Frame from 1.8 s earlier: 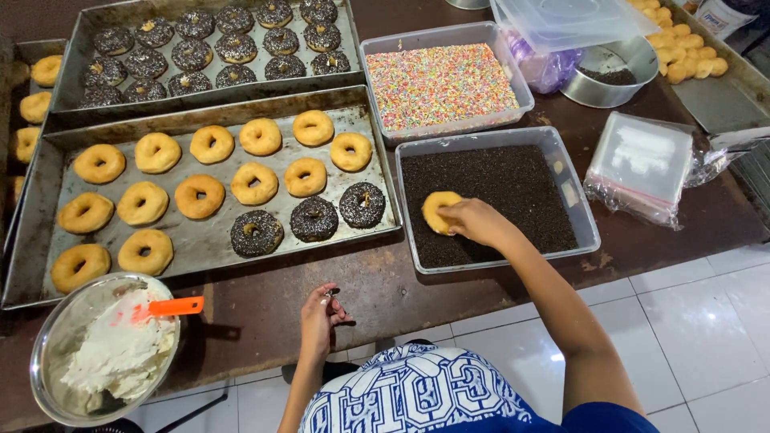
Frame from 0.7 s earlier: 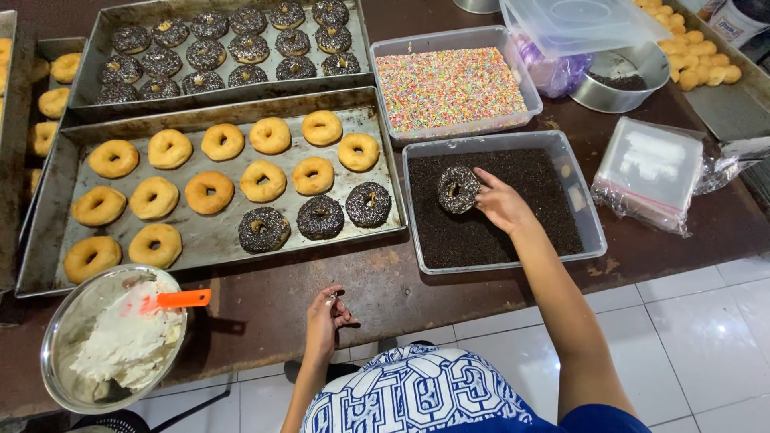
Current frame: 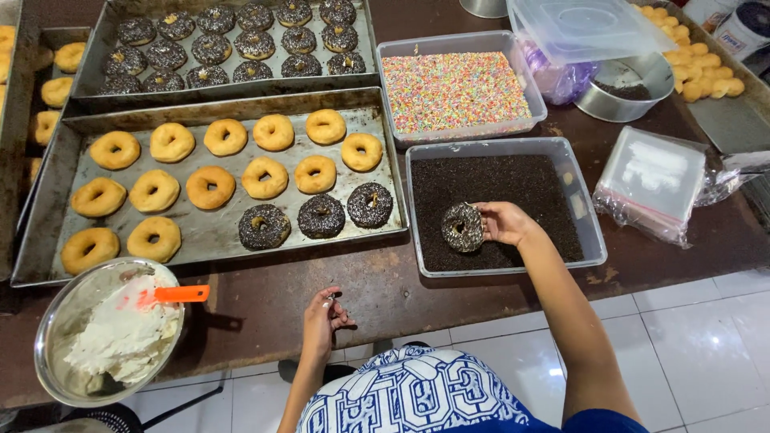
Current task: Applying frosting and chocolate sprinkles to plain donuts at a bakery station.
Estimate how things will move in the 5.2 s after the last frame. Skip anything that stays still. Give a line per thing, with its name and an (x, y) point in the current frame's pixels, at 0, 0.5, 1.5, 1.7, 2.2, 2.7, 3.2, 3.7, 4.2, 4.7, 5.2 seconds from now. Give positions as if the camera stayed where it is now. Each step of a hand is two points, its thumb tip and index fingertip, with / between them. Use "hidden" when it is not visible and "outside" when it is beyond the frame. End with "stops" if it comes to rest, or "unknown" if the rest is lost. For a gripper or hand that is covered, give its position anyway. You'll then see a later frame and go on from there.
donut with chocolate sprinkles: (463, 227) (495, 194) (462, 213) (457, 218) (472, 203) (477, 211) (463, 221) (325, 190) (228, 236) (227, 236) (217, 230)
golden ring donut: (154, 239) (154, 239) (154, 239) (154, 239) (154, 239) (154, 239) (154, 239) (154, 239) (154, 239) (154, 239) (176, 229)
left hand: (329, 299)/(339, 289) (339, 296)/(350, 286) (333, 292)/(339, 282) (332, 290)/(338, 279) (330, 291)/(337, 279) (329, 292)/(336, 280) (305, 302)/(313, 291) (203, 373)/(219, 347) outside (65, 251)/(74, 237) (170, 230)/(165, 214)
right hand: (483, 203)/(466, 205) (496, 215)/(496, 195) (473, 235)/(447, 215) (469, 231)/(456, 204) (496, 184)/(476, 185) (475, 218)/(472, 197) (459, 233)/(453, 213) (339, 199)/(334, 168) (241, 212)/(227, 213) (242, 205)/(241, 202) (217, 194)/(225, 183)

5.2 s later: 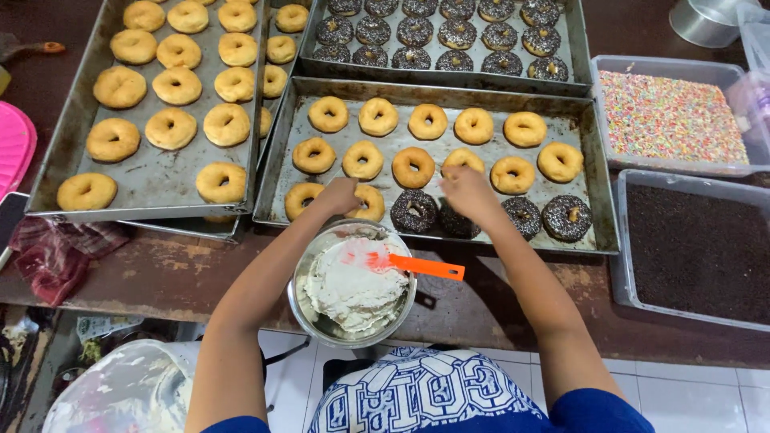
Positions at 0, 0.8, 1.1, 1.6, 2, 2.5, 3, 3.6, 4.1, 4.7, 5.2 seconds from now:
golden ring donut: (365, 203) (290, 189) (272, 238) (257, 278) (265, 296) (330, 278) (354, 282) (345, 283) (357, 271) (357, 263) (355, 263)
spatula with orange handle: (402, 262) (402, 262) (403, 263) (384, 254) (407, 263) (427, 285) (454, 279) (442, 295) (433, 277) (412, 306) (423, 307)
left hand: (361, 204)/(355, 188) (265, 181)/(278, 171) (231, 236)/(253, 222) (211, 299)/(230, 273) (227, 313)/(245, 286) (287, 290)/(313, 267) (307, 291)/(336, 272) (310, 297)/(330, 272) (335, 286)/(337, 258) (329, 289)/(338, 257) (324, 285)/(337, 257)
right hand: (440, 182)/(442, 171) (502, 221)/(504, 202) (439, 280)/(423, 259) (398, 256)/(399, 249) (437, 262)/(438, 253) (448, 297)/(443, 277) (481, 292)/(481, 274) (474, 301)/(463, 279) (462, 296)/(452, 273) (447, 316)/(436, 294) (456, 313)/(450, 292)

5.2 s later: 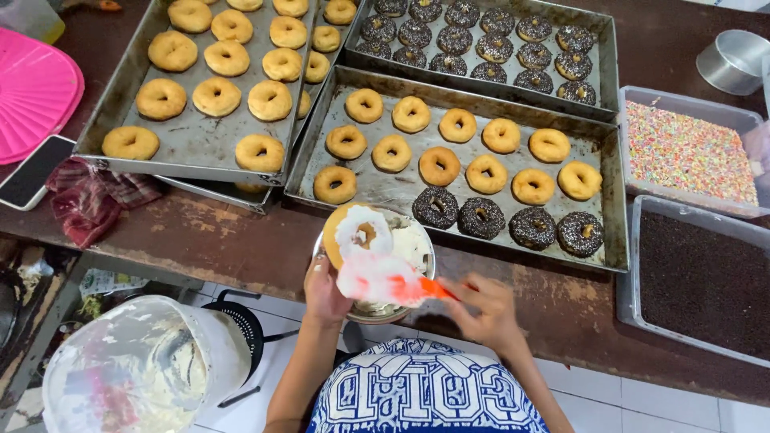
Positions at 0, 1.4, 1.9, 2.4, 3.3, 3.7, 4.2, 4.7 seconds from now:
golden ring donut: (359, 238) (350, 249) (345, 249) (325, 241) (342, 245) (343, 243) (344, 240) (351, 248)
spatula with orange handle: (417, 286) (427, 268) (441, 261) (428, 281) (442, 271) (443, 269) (433, 284) (430, 288)
left hand: (326, 254)/(342, 230) (309, 255)/(334, 233) (307, 260)/(334, 234) (284, 257)/(308, 227) (303, 255)/(327, 231) (300, 252)/(325, 225) (316, 254)/(325, 223) (312, 257)/(335, 233)
right hand: (448, 295)/(445, 274) (454, 291)/(454, 269) (461, 291)/(463, 270) (444, 307)/(445, 287) (453, 297)/(455, 280) (456, 294)/(458, 280) (451, 303)/(454, 287) (445, 303)/(447, 288)

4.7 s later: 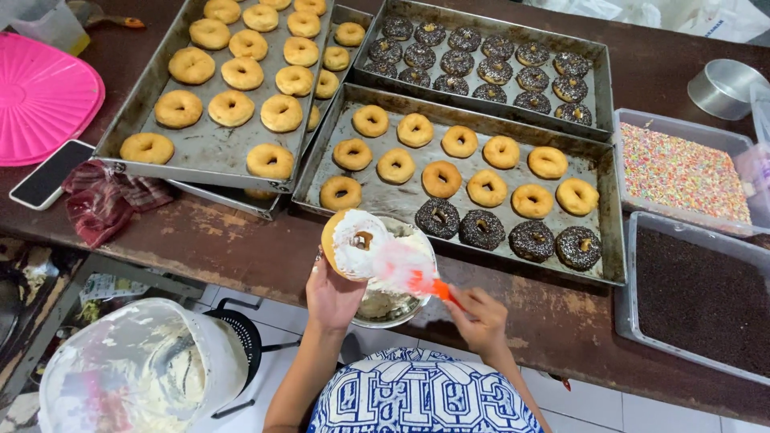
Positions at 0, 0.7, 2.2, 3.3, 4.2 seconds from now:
golden ring donut: (357, 244) (364, 257) (335, 238) (345, 237) (330, 236)
spatula with orange handle: (433, 286) (451, 275) (430, 269) (409, 257) (443, 266)
left hand: (319, 250)/(342, 229) (324, 261)/(350, 240) (305, 250)/(311, 214) (335, 250)/(321, 228) (299, 252)/(317, 227)
right hand: (447, 301)/(450, 286) (467, 293)/(473, 277) (452, 276)/(450, 263) (437, 281)/(438, 255) (459, 293)/(463, 275)

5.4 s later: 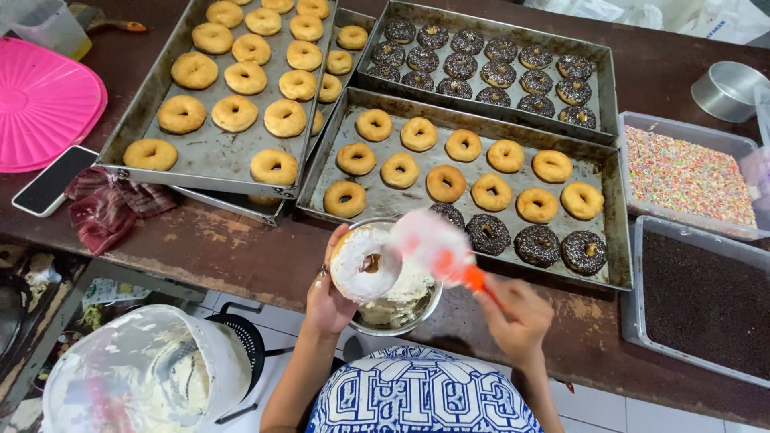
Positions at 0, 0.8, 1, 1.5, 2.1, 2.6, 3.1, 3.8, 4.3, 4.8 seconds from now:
golden ring donut: (365, 263) (360, 262) (359, 260) (366, 270) (358, 257) (361, 258) (339, 239) (332, 221) (327, 229) (362, 250)
spatula with orange handle: (463, 272) (438, 276) (448, 289) (442, 276) (437, 270) (432, 268) (420, 270) (406, 277) (430, 276) (446, 275)
left hand: (329, 259)/(347, 231) (317, 259)/(348, 240) (315, 260)/(344, 240) (327, 259)/(358, 245) (315, 251)/(344, 233) (327, 258)/(352, 242) (302, 243)/(329, 221) (313, 226)/(318, 208) (293, 229)/(322, 209) (320, 261)/(335, 233)
right hand: (486, 286)/(495, 269) (456, 304)/(457, 283) (466, 305)/(472, 287) (462, 297)/(469, 282) (454, 299)/(458, 279) (453, 295)/(453, 273) (439, 296)/(442, 272) (428, 296)/(429, 272) (448, 293)/(453, 274) (472, 277)/(471, 274)

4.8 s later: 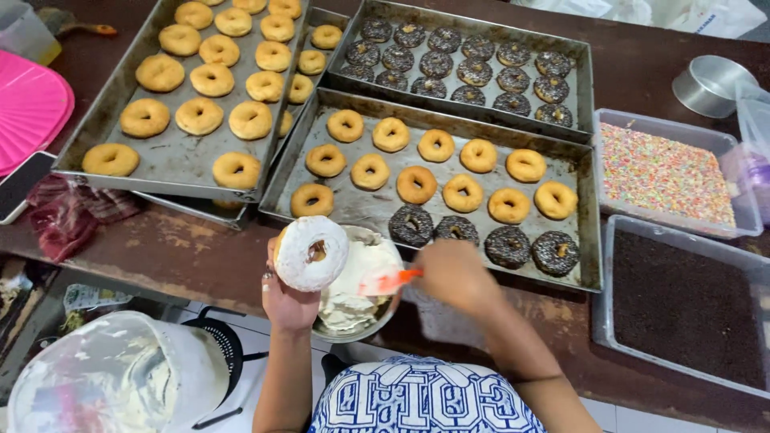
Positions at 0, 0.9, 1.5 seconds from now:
golden ring donut: (310, 253) (617, 290) (672, 254)
left hand: (265, 264)/(283, 237) (577, 282)/(588, 268) (531, 286)/(535, 273)
right hand: (421, 279)/(423, 275) (657, 321)/(639, 287) (670, 259)/(683, 238)

